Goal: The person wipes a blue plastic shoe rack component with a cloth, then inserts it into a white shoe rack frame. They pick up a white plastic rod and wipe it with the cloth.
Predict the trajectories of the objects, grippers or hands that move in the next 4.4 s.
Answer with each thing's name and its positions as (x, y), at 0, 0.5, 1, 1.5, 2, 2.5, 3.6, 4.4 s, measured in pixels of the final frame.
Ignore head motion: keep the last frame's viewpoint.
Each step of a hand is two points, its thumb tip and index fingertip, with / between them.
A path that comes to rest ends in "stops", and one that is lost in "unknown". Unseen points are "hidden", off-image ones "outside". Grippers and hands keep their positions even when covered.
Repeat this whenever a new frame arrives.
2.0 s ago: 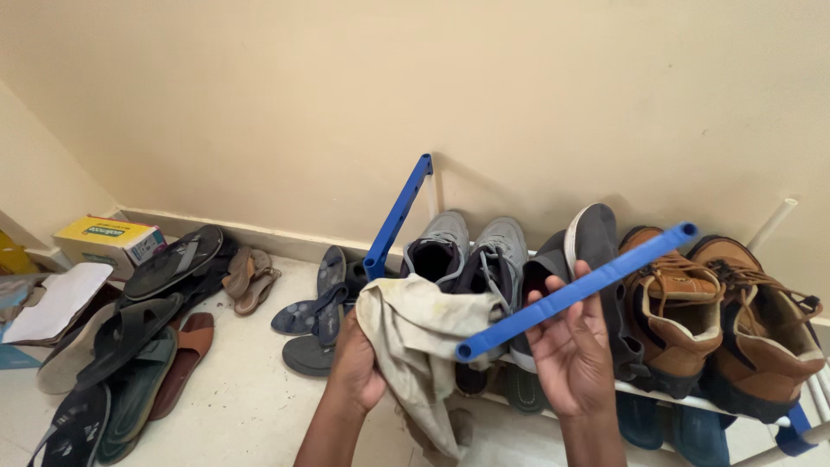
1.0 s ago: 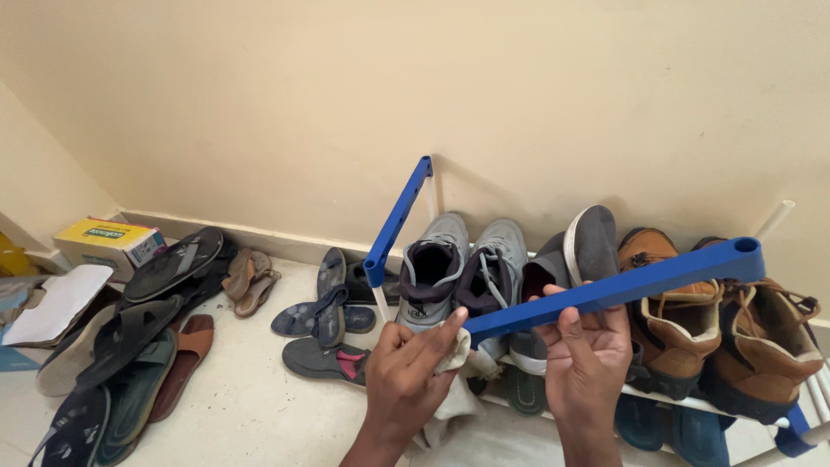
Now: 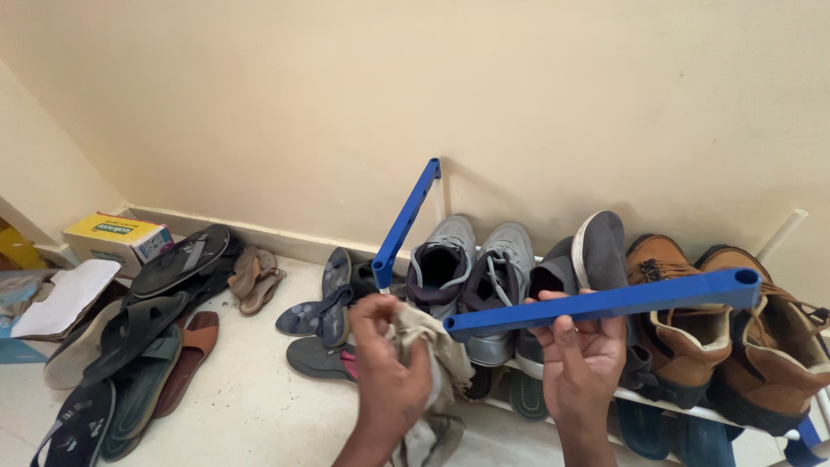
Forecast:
blue plastic shoe rack side bracket: (599, 305) (584, 346) (551, 385) (505, 383) (515, 375) (575, 344) (580, 331) (593, 348)
beige cloth: (438, 376) (461, 409) (444, 412) (432, 389) (439, 385) (433, 386) (421, 381) (416, 381)
left hand: (418, 335)/(393, 296) (444, 354)/(462, 312) (434, 339)/(453, 284) (401, 305)/(380, 271) (412, 329)/(386, 313) (406, 327)/(398, 318) (401, 322)/(404, 315) (392, 306)/(396, 317)
right hand: (564, 320)/(582, 293) (513, 351)/(540, 324) (473, 350)/(487, 334) (473, 372)/(476, 359) (493, 376)/(488, 358) (548, 329)/(524, 321) (592, 322)/(567, 310) (576, 333)/(562, 316)

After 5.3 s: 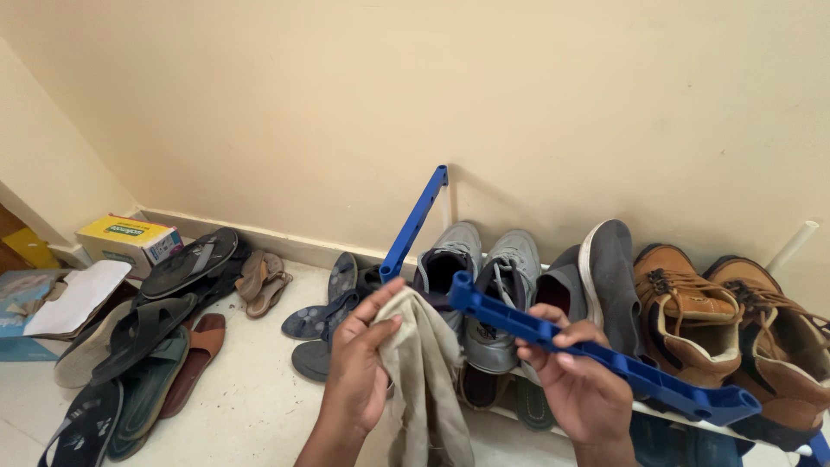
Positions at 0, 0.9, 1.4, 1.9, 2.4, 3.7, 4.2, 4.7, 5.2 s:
blue plastic shoe rack side bracket: (597, 353) (571, 359) (507, 324) (447, 293) (393, 289) (391, 414) (364, 441) (358, 453) (357, 457)
beige cloth: (424, 379) (444, 396) (451, 389) (484, 374) (566, 373) (442, 444) (451, 443) outside outside
left hand: (397, 320)/(403, 282) (468, 340)/(440, 278) (421, 291)/(419, 288) (375, 279)/(369, 275) (295, 272)/(315, 235) (415, 326)/(421, 316) (354, 313)/(402, 314) (329, 304)/(393, 345) (338, 310)/(392, 354)
right hand: (570, 359)/(562, 341) (539, 359)/(545, 334) (466, 372)/(476, 324) (559, 333)/(541, 325) (658, 343)/(607, 310) (417, 398)/(436, 322) (515, 335)/(490, 320) (420, 313)/(416, 280) (378, 321)/(378, 291)

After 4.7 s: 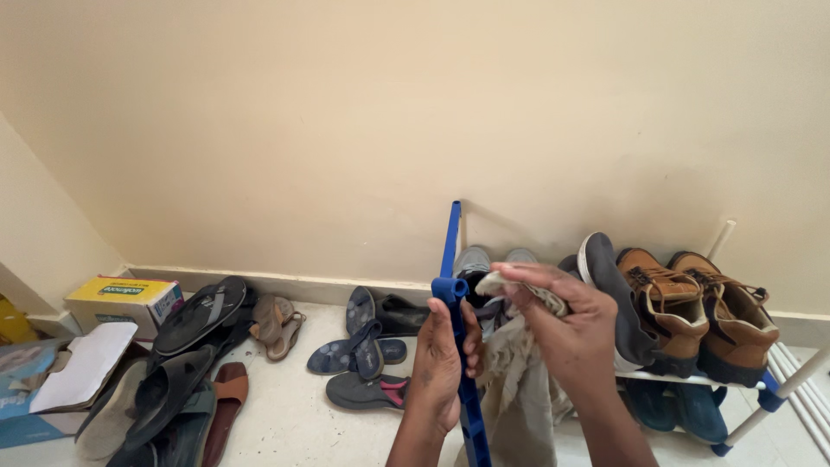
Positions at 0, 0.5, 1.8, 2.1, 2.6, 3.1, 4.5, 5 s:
blue plastic shoe rack side bracket: (468, 396) (467, 399) (457, 405) (447, 405) (438, 398) (436, 372) stops
beige cloth: (516, 383) (511, 386) (504, 416) (514, 409) (521, 409) (512, 387) (512, 391) (523, 402)
left hand: (431, 297)/(471, 322) (438, 300)/(471, 330) (444, 300)/(464, 332) (453, 295)/(468, 335) (454, 295)/(463, 331) (472, 297)/(473, 298) (441, 285)/(453, 321) (386, 268)/(425, 303)
right hand: (510, 287)/(504, 268) (484, 296)/(484, 276) (478, 314)/(485, 294) (490, 298)/(503, 286) (496, 309)/(493, 294) (501, 292)/(512, 284) (523, 291)/(526, 316) (515, 314)/(499, 301)

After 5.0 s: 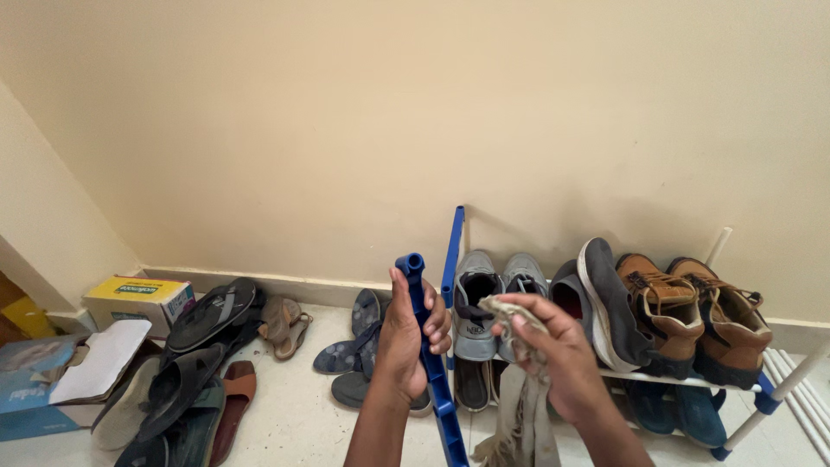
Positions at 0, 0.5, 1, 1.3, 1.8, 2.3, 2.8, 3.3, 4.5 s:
blue plastic shoe rack side bracket: (434, 370) (450, 338) (449, 279) (450, 271) (383, 226) (383, 223) (387, 222) (383, 226) (431, 230)
beige cloth: (521, 402) (480, 367) (482, 426) (488, 401) (484, 422) (477, 422) (478, 417) (460, 436) (480, 418)
left hand: (389, 270)/(426, 305) (378, 269)/(423, 265) (443, 318)/(472, 309) (450, 316)/(457, 299) (391, 285)/(400, 265) (392, 285)/(399, 261) (398, 283)/(406, 260) (393, 284)/(404, 265) (426, 296)/(434, 269)
right hand: (514, 316)/(499, 303) (456, 363)/(451, 346) (456, 315)/(468, 282) (479, 298)/(491, 276) (460, 383)/(457, 354) (453, 367)/(452, 350) (454, 366)/(452, 342) (456, 379)/(445, 364) (462, 359)/(474, 342)

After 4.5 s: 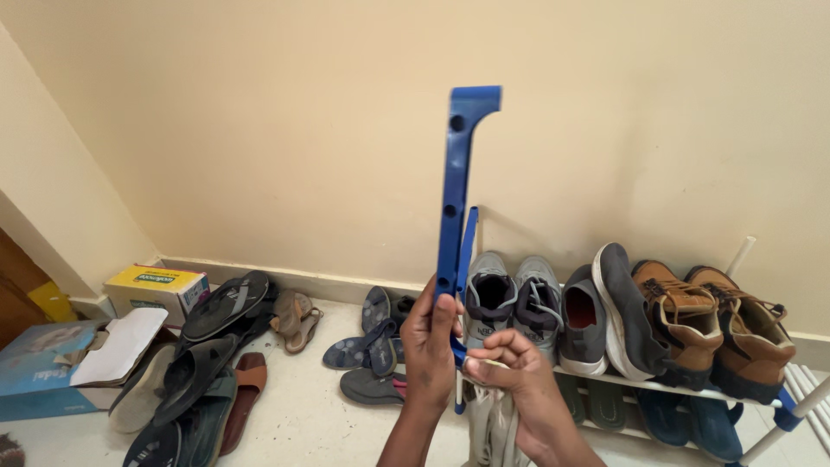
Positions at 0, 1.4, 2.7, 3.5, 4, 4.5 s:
blue plastic shoe rack side bracket: (451, 231) (444, 244) (404, 242) (438, 243) (458, 238) (459, 240)
beige cloth: (493, 422) (479, 455) (482, 394) (502, 436) (501, 434) (495, 424)
left hand: (445, 297)/(452, 271) (430, 302)/(453, 298) (416, 306)/(440, 277) (436, 308)/(460, 304) (447, 292)/(472, 295) (450, 296)/(474, 289)
right hand: (477, 361)/(489, 345) (475, 394)/(449, 351) (463, 357)/(467, 334) (480, 355)/(467, 328) (492, 372)/(473, 348) (476, 360)/(481, 343)

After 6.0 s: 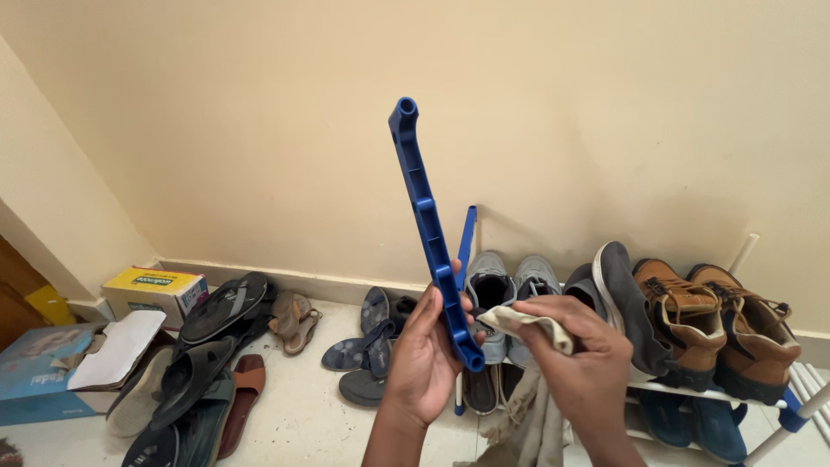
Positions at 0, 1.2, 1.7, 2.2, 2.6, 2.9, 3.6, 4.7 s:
blue plastic shoe rack side bracket: (432, 236) (473, 247) (464, 257) (413, 257) (434, 262) (459, 264) (468, 270) (468, 290)
beige cloth: (532, 396) (497, 412) (497, 405) (537, 396) (539, 398) (522, 398) (491, 367) (487, 363)
left hand: (432, 291)/(456, 267) (464, 314)/(479, 293) (459, 323)/(471, 300) (417, 308)/(432, 286) (426, 306)/(451, 285) (447, 315)/(473, 291) (454, 326)/(475, 305) (441, 342)/(461, 324)
right hand: (518, 325)/(520, 302) (483, 341)/(489, 324) (480, 339)/(487, 339) (524, 329)/(525, 327) (541, 301)/(537, 315) (503, 323)/(503, 305) (477, 353)/(473, 323) (464, 364)/(456, 354)

